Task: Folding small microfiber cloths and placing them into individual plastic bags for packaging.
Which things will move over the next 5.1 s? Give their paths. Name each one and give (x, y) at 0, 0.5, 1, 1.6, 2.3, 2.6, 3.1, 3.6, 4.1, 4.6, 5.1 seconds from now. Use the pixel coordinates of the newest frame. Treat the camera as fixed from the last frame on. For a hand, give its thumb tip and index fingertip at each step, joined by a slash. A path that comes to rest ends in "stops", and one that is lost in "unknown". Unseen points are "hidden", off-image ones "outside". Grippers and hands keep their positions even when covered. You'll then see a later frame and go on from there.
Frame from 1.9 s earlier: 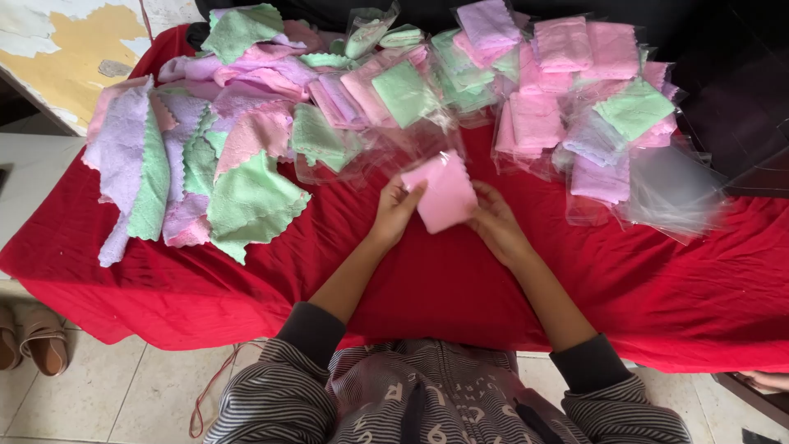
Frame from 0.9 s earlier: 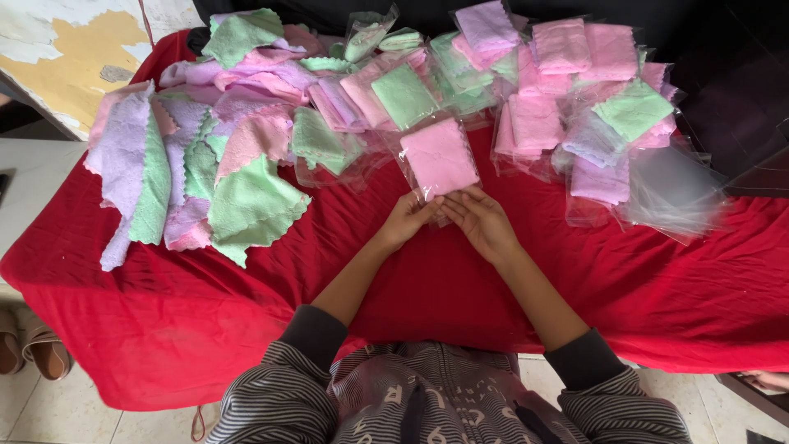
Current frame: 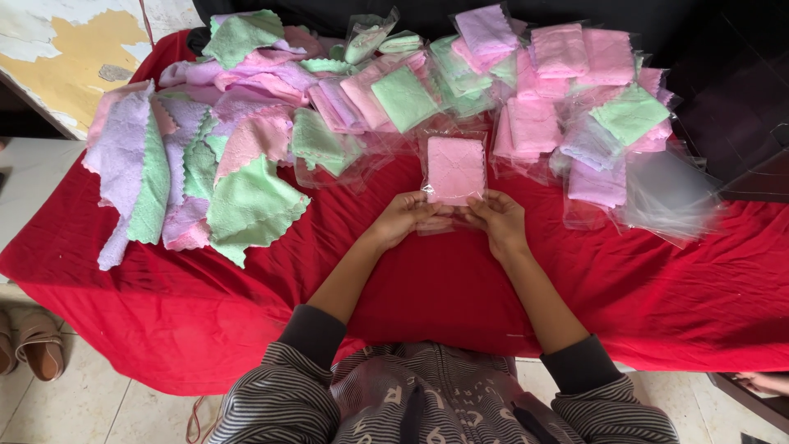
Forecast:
pink microfiber cloth: (455, 170) (483, 159) (456, 111) (430, 88) stops
clear plastic bag: (454, 180) (480, 167) (454, 124) (435, 100) stops
green and pink two-sided cloth: (255, 183) (255, 183) (255, 183) (255, 183) (255, 183) (252, 158) (241, 167) (382, 230) (418, 196) (465, 167) (447, 220)
left hand: (443, 204)/(442, 205) (428, 203)/(421, 185) (432, 205)/(427, 185) (430, 204)/(426, 181) (380, 164)/(378, 154) (296, 191)/(266, 173) (214, 155)/(201, 152) (424, 181)/(423, 173) (414, 137)/(415, 132) (386, 136)/(397, 129) (362, 193)/(362, 188)
right hand: (469, 199)/(478, 193) (499, 183)/(509, 179) (477, 134)/(485, 136) (469, 121)/(482, 124) (464, 198)/(464, 185) (463, 200)/(461, 188) (466, 203)/(464, 191) (419, 246)/(433, 179) (460, 221)/(461, 211) (551, 179)/(547, 170) (528, 222)/(540, 200)

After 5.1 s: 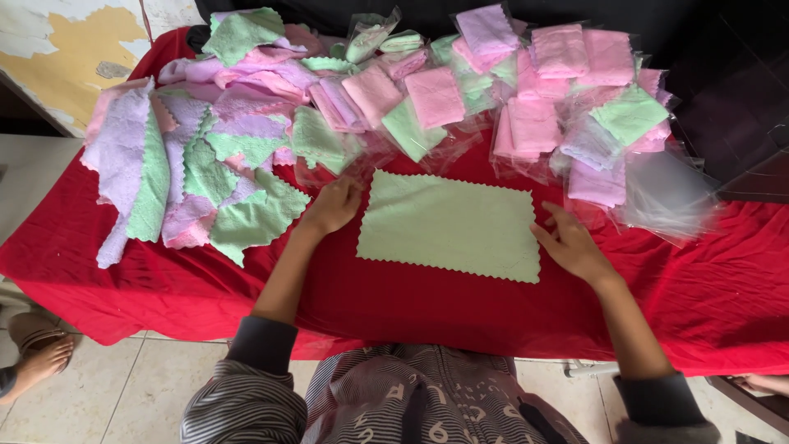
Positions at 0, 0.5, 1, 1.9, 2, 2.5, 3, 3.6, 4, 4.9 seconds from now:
left hand: (363, 198)/(363, 193) (394, 207)/(402, 179) (441, 208)/(448, 191) (460, 237)/(456, 208) (452, 236)/(451, 208) (427, 216)/(429, 194) (419, 202)/(418, 177) (364, 239)/(392, 221) (371, 225)/(388, 215) (400, 181)/(386, 182)
right hand: (532, 229)/(543, 206) (520, 210)/(519, 191) (474, 198)/(471, 181) (456, 224)/(452, 201) (454, 231)/(456, 207) (492, 212)/(498, 192) (501, 204)/(509, 184) (538, 265)/(521, 232) (550, 237)/(544, 231) (514, 179)/(531, 178)

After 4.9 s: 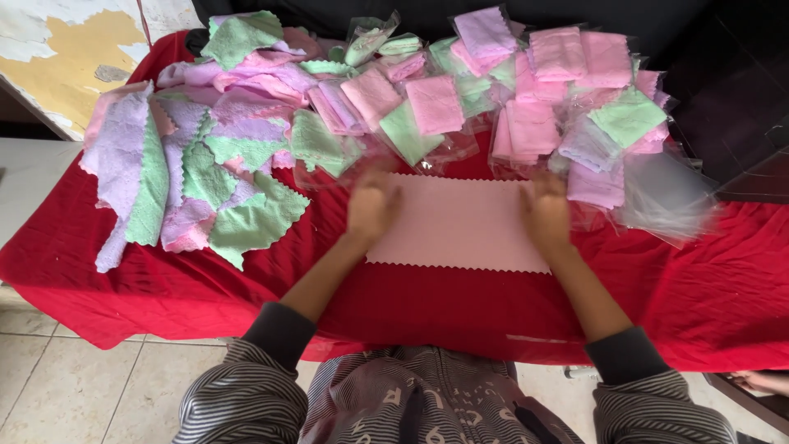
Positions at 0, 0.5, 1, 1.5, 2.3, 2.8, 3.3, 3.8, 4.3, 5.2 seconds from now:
green and pink two-sided cloth: (457, 223) (457, 222) (458, 223) (457, 221) (477, 222) (483, 224) (486, 225) (486, 223) (468, 222) (457, 223)
left hand: (402, 186)/(387, 186) (427, 211)/(422, 182) (453, 241)/(452, 216) (397, 222)/(381, 195) (470, 228)/(460, 194) (463, 202)/(469, 184) (445, 261)/(428, 170) (433, 273)/(433, 168) (439, 199)/(439, 197) (438, 194)/(431, 181)
right hand: (517, 183)/(534, 182) (484, 208)/(491, 182) (455, 238)/(454, 215) (524, 227)/(532, 208) (487, 199)/(481, 198) (491, 199)/(486, 189) (437, 205)/(443, 180) (503, 219)/(527, 194) (486, 208)/(483, 183) (461, 209)/(453, 192)

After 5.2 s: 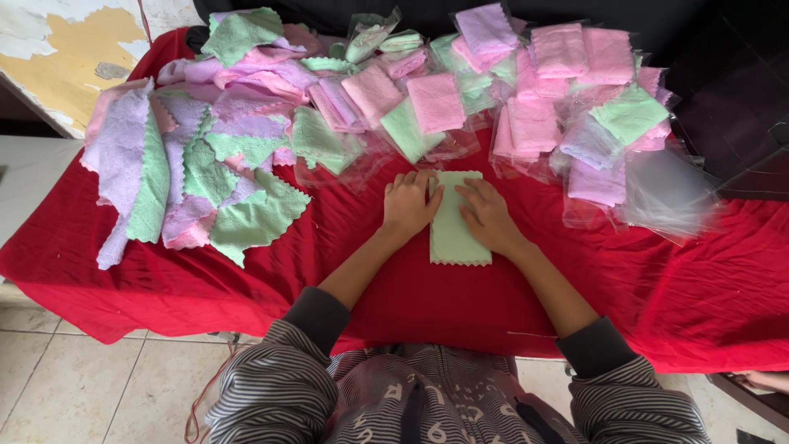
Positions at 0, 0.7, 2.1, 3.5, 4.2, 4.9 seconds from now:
left hand: (440, 190)/(433, 176) (455, 245)/(456, 200) (444, 266)/(463, 215) (446, 208)/(428, 202) (451, 245)/(462, 213) (440, 211)/(425, 198)
right hand: (462, 205)/(454, 187) (459, 201)/(459, 180) (489, 234)/(475, 225) (476, 208)/(482, 215) (452, 244)/(458, 197) (475, 209)/(475, 214)

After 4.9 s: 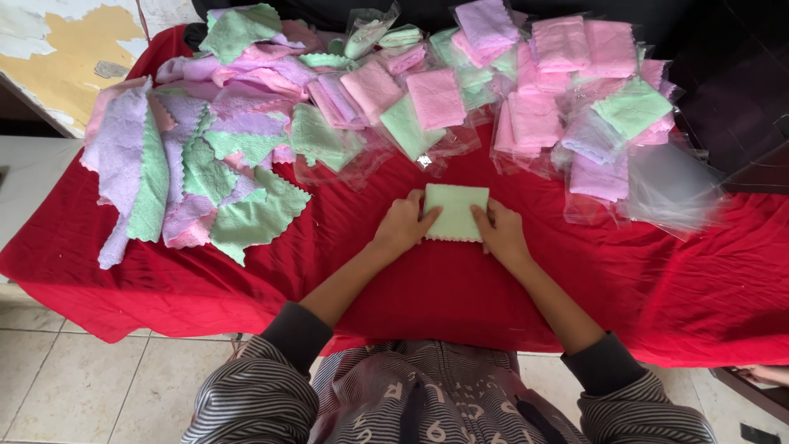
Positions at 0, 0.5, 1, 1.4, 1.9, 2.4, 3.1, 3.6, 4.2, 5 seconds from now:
clear plastic bag: hidden hidden (677, 184) (692, 196) (481, 195) (461, 173) (443, 184) (395, 170) (413, 167) (424, 168)
left hand: (438, 207)/(423, 194) (452, 231)/(458, 205) (452, 230)/(454, 201) (450, 230)/(453, 202) (461, 195)/(461, 188) (434, 181)/(429, 177) (428, 211)/(436, 193) (399, 176)/(398, 167) (409, 180)/(410, 173) (406, 179)/(427, 179)
right hand: (472, 205)/(473, 210) (641, 178)/(649, 172) (661, 200)/(677, 198) (704, 196)/(716, 193) (512, 210)/(513, 200) (478, 200)/(485, 186) (469, 184)/(469, 164) (474, 204)/(490, 184) (459, 208)/(472, 192) (473, 192)/(488, 189)

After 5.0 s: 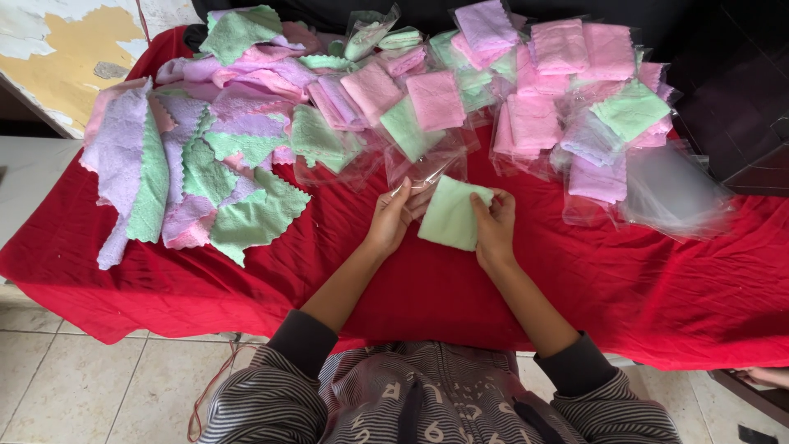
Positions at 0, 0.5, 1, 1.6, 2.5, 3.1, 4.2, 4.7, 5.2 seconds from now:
green and pink two-sided cloth: (455, 213) (445, 216) (442, 219) (438, 201) (438, 192) (431, 174) (433, 168) (411, 67) (397, 78)
clear plastic bag: (425, 168) (426, 158) (422, 148) (409, 159) (409, 162) (422, 169) (435, 177) (409, 73) (395, 89)
left hand: (408, 179)/(428, 179) (439, 202)/(435, 175) (435, 195)/(442, 189) (429, 195)/(424, 170) (427, 192)/(435, 179) (447, 209)/(457, 201) (427, 198)/(417, 177) (416, 79)/(384, 63) (313, 81)/(310, 82)
right hand: (474, 192)/(488, 189) (454, 192)/(474, 193) (456, 195)/(480, 180) (449, 214)/(452, 211) (455, 206)/(455, 207) (465, 207)/(459, 198) (475, 209)/(480, 198) (484, 210)/(483, 197) (481, 214)/(478, 199)

